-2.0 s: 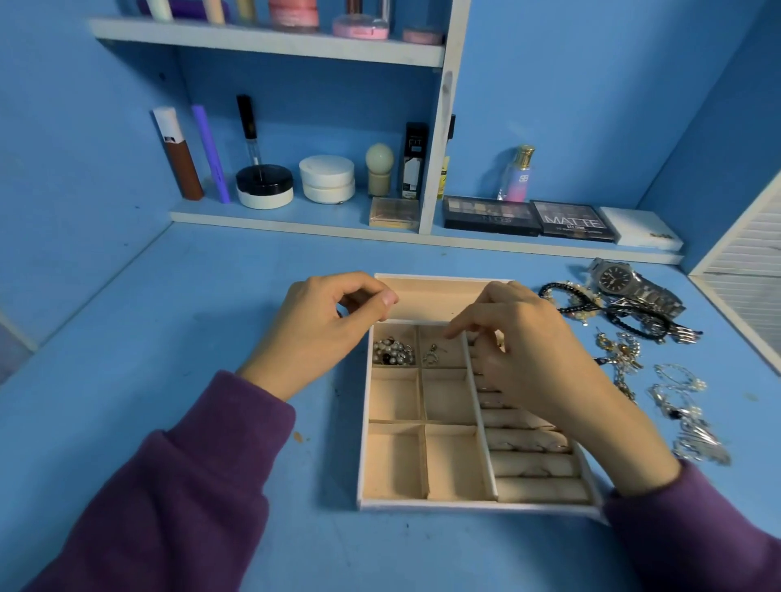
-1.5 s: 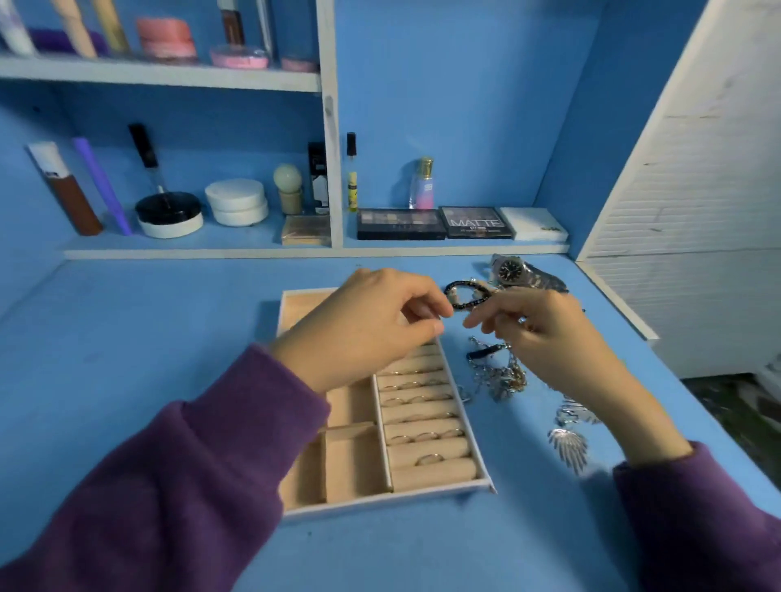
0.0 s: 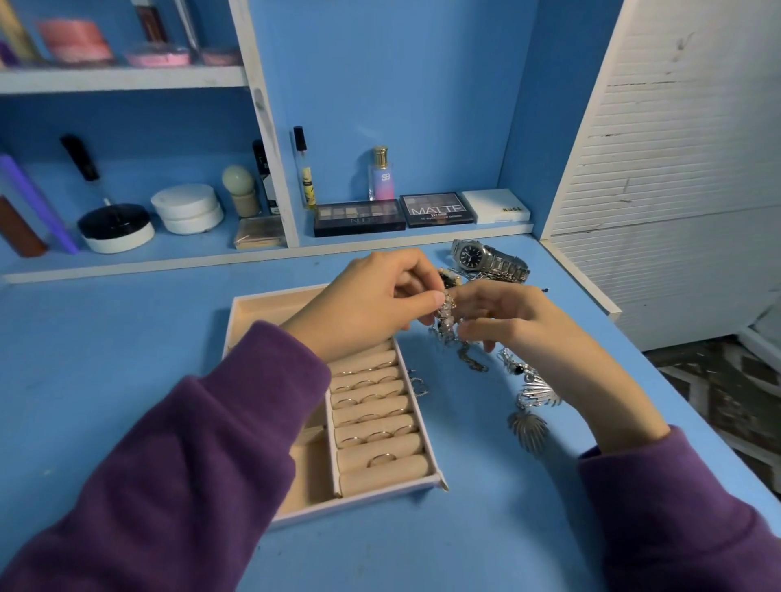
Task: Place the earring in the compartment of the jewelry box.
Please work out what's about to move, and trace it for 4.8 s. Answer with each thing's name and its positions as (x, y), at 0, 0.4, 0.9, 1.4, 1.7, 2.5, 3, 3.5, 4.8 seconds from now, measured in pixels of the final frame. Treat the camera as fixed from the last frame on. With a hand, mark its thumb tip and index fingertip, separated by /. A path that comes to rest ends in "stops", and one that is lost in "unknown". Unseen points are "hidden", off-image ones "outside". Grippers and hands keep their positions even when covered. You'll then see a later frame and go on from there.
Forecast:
ornate gold and silver earring: (445, 315) (442, 311) (469, 322) (469, 322) (474, 318) (452, 274) (419, 265) (348, 286) (213, 418)
dangling thin chain earring: hidden (461, 300) (472, 282) (478, 275) (474, 272) (460, 290) (461, 294) (438, 302) (197, 271)
left hand: (449, 295)/(446, 295) (439, 303)/(444, 295) (417, 307)/(436, 299) (439, 320)/(448, 317) (499, 327)/(482, 310) (446, 257)/(455, 258) (412, 245)/(425, 250) (339, 262)/(355, 267) (229, 391)/(243, 398)
right hand: (452, 333)/(435, 312) (454, 301)/(452, 304) (484, 268)/(480, 273) (499, 258)/(497, 259) (489, 266)/(485, 266) (469, 301)/(456, 273) (468, 284)/(454, 291) (450, 275)/(431, 283) (215, 200)/(182, 223)

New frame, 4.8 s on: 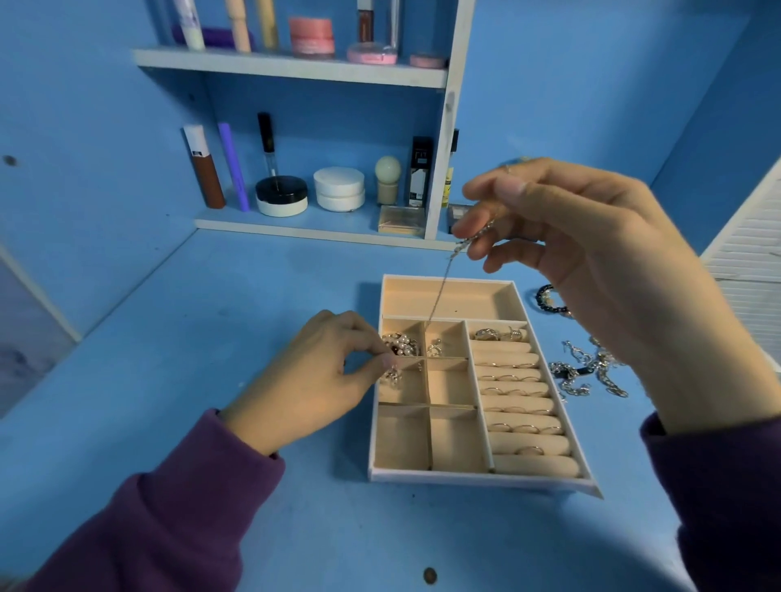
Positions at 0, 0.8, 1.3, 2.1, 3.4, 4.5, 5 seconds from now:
ornate gold and silver earring: (392, 373) (399, 390) stops
dangling thin chain earring: (464, 245) (413, 362) hidden hidden hidden hidden hidden
silver chain bracelet with black plate: (575, 372) (575, 372) (575, 372) (575, 372) (573, 371) (618, 333) (622, 307)
silver heart earring: (564, 393) (564, 393) (564, 393) (564, 393) (564, 393) hidden (588, 340)
left hand: (399, 355)/(403, 364) (379, 310)/(388, 338) (392, 312)/(405, 328) (577, 391)/(581, 364) (573, 344)/(577, 337) (562, 379)/(566, 375) (592, 331)/(597, 318)
right hand: (499, 188)/(471, 204) (397, 338)/(387, 355) (480, 332)/(463, 334) (611, 311)/(594, 311) (581, 356)/(582, 360) (629, 303)/(643, 286) (638, 281)/(645, 254)

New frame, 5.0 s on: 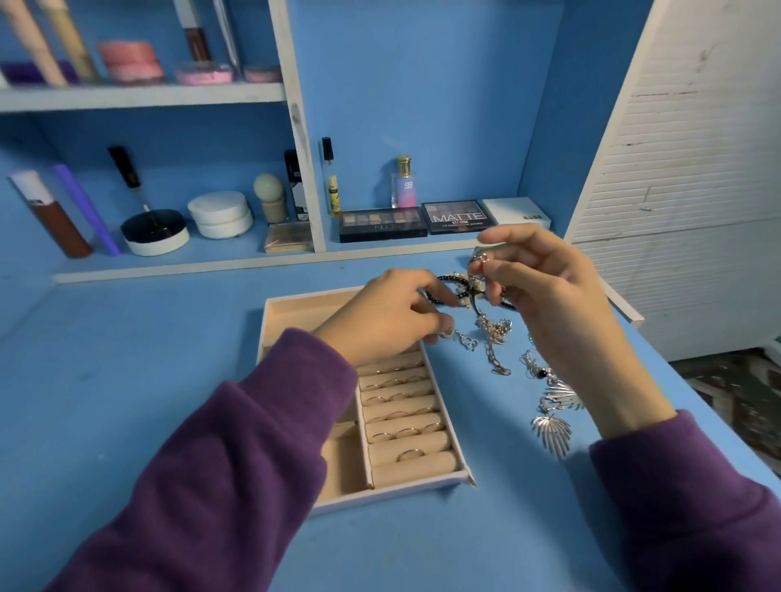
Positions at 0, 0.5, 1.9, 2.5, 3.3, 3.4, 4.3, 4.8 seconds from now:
silver chain bracelet with black plate: (472, 294) (443, 260) (303, 313) (315, 403) (317, 414) (317, 416) (332, 406) (332, 406)
silver heart earring: (448, 332) (441, 306) (275, 380) (277, 391) (276, 391) (278, 389) (334, 361) hidden
left hand: (458, 321)/(462, 306) (449, 290)/(453, 285) (277, 380)/(285, 367) (278, 386)/(286, 377) (282, 382)/(288, 376) (282, 381)/(290, 373) (331, 346)/(352, 343) (393, 327)/(405, 331)
right hand: (483, 266)/(479, 240) (494, 237)/(487, 208) (310, 311)/(309, 318) (320, 380)/(321, 394) (279, 396)/(306, 393) (291, 384)/(310, 389) (341, 347)/(354, 346) (478, 303)/(480, 318)

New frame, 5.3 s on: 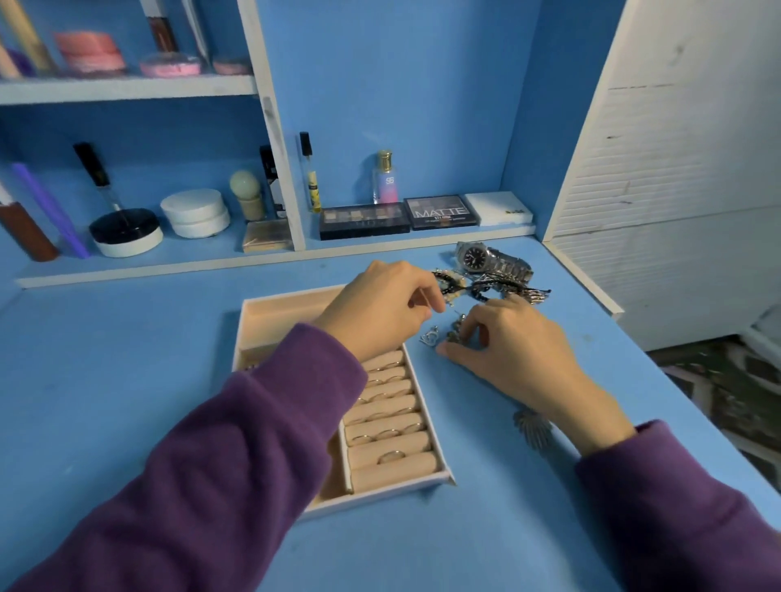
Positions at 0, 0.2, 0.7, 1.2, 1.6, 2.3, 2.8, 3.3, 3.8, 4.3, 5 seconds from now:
gold link chain bracelet: (456, 330) (458, 330) (472, 287) (476, 304) (461, 292) (304, 310) (290, 372) (312, 414) (304, 413) stops
silver heart earring: (430, 337) (430, 337) (434, 335) (411, 323) (389, 312) (306, 365) stops
left hand: (428, 306)/(445, 311) (430, 308)/(448, 312) (446, 338)/(424, 329) (443, 324)/(443, 315) (394, 309)/(394, 304) (311, 347)/(319, 343) (241, 323)/(251, 306) (241, 325)/(249, 306) (374, 321)/(384, 321) (461, 334)/(462, 331) (456, 329)/(461, 328)
right hand: (435, 340)/(462, 336) (449, 332)/(457, 340) (490, 268)/(488, 269) (489, 272)/(490, 273) (475, 265)/(482, 260) (301, 280)/(305, 278) (288, 347)/(286, 346) (328, 386)/(302, 403) (458, 330)/(425, 339) (473, 344)/(478, 332) (480, 335)/(481, 311)

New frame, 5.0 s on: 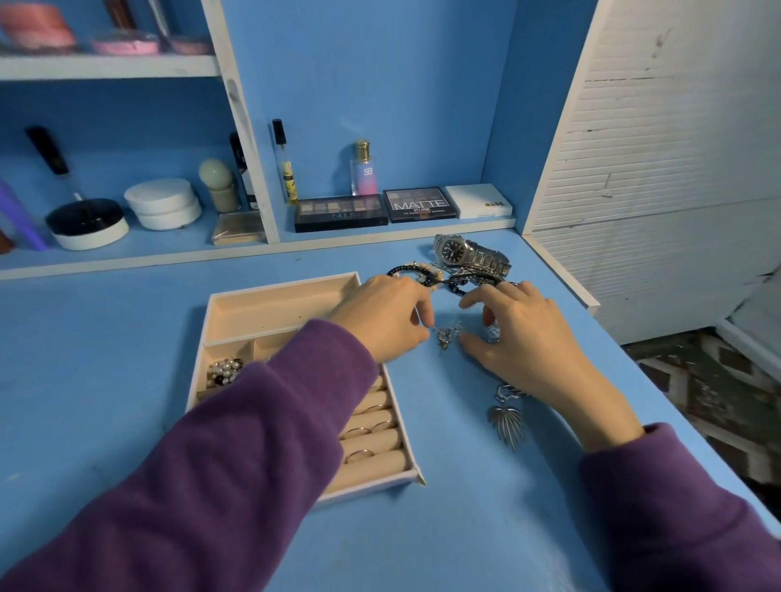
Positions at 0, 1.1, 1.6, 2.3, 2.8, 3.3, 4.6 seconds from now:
ornate silver drop earring: (447, 337) (510, 283) (509, 284) (511, 286) (371, 315) (227, 366) (213, 416)
pearl hoop earring: (494, 350) (494, 350) (489, 338) (482, 318) (251, 343) (195, 332) (188, 325)
left hand: (431, 324)/(436, 322) (488, 331)/(485, 324) (498, 341)/(494, 335) (478, 308)/(475, 311) (242, 337)/(239, 336) (191, 322)/(185, 325) (178, 315)/(178, 319)
right hand: (455, 329)/(457, 305) (525, 269)/(528, 267) (524, 272)/(526, 268) (517, 275)/(521, 271) (381, 299)/(377, 289) (217, 346)/(198, 343) (198, 392)/(171, 401)

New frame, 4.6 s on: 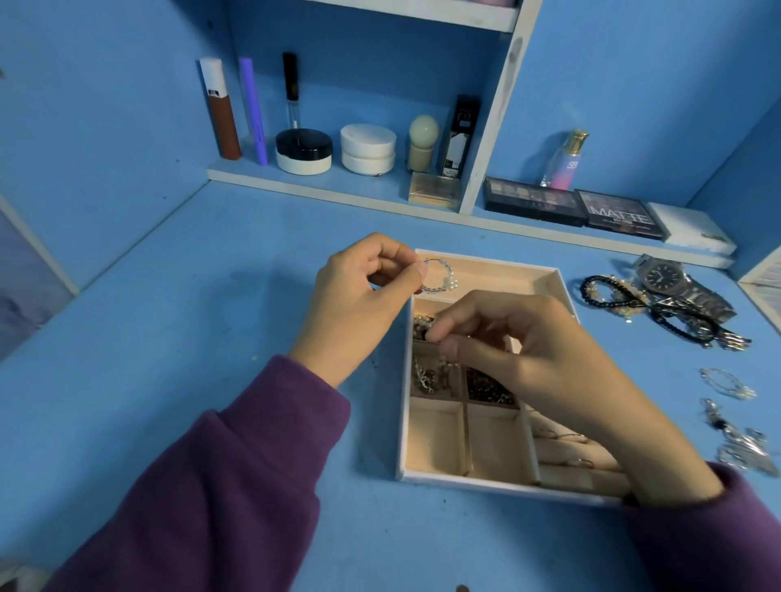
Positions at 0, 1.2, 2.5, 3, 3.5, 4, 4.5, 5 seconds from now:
pearl hoop earring: (437, 276) (455, 367) hidden hidden hidden (428, 445) stops
pearl hoop earring: (727, 383) (727, 383) (727, 383) (733, 387) (746, 346) (663, 323) (531, 318) (495, 345)
black bead earring: (718, 422) (718, 422) (718, 422) (718, 425) (658, 375) (581, 309) (451, 316) (428, 324)
left hand: (424, 263)/(423, 266) (456, 341)/(459, 345) (729, 386)/(721, 390) (731, 428)/(745, 414) (749, 406)/(736, 401) (598, 300)/(613, 291) (468, 296)/(476, 290) (461, 330)/(466, 322)
right hand: (440, 343)/(427, 344) (529, 307)/(495, 317) (754, 368)/(728, 357) (743, 378)/(728, 376) (771, 351)/(762, 349) (673, 318)/(684, 322) (541, 319)/(542, 313) (508, 354)/(502, 347)

